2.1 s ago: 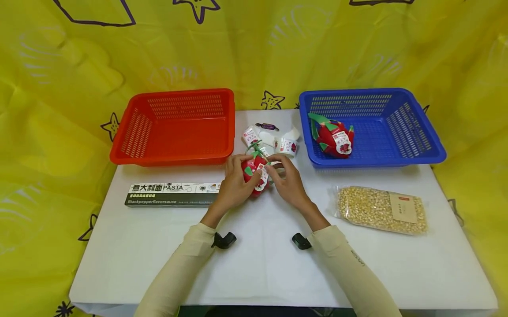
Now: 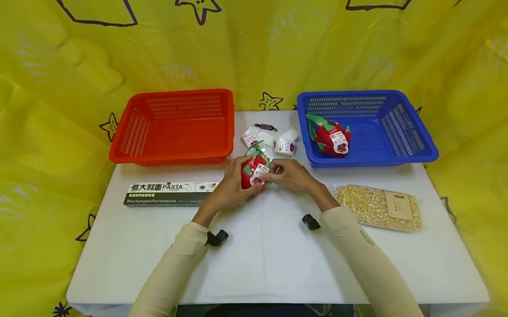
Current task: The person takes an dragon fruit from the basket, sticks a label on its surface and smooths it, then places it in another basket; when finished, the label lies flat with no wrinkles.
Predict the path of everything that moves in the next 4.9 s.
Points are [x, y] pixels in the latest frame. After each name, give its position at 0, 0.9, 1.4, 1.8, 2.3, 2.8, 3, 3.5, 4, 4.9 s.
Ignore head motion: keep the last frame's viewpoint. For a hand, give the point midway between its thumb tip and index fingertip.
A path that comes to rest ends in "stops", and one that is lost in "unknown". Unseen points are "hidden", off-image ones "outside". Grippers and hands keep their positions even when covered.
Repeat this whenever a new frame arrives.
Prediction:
red dragon fruit with label: [254, 173] [255, 173] [256, 173] [255, 174] [252, 174] [253, 175] [253, 175] [252, 174] [249, 173] [282, 153]
left hand: [260, 170] [259, 157] [259, 158] [259, 158] [259, 166] [256, 166] [256, 167] [248, 174] [236, 173] [261, 167]
right hand: [270, 178] [272, 170] [272, 173] [271, 172] [272, 164] [260, 162] [260, 163] [258, 163] [246, 164] [280, 144]

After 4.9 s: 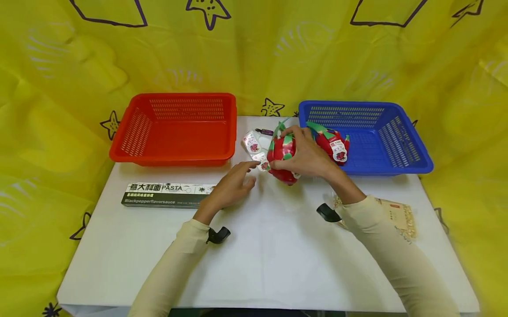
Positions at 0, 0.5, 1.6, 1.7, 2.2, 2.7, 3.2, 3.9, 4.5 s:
red dragon fruit with label: [284, 158] [329, 133] [374, 145] [373, 145] [368, 147] [367, 149] stops
left hand: [262, 171] [303, 173] [315, 168] [315, 168] [314, 168] [314, 169] [314, 169] [314, 169] [297, 174]
right hand: [282, 149] [327, 122] [367, 140] [365, 140] [363, 141] [362, 141] [362, 141] [361, 140] [344, 120]

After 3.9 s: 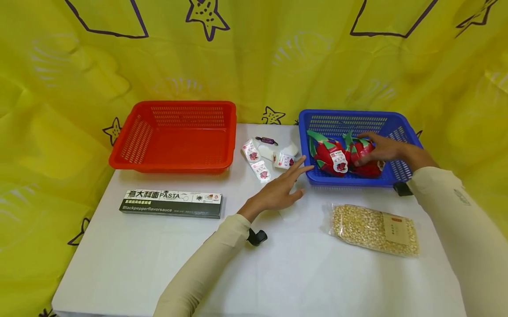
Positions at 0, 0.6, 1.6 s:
left hand: [313, 178] [296, 184] [281, 209]
right hand: [363, 149] [344, 129] [264, 170]

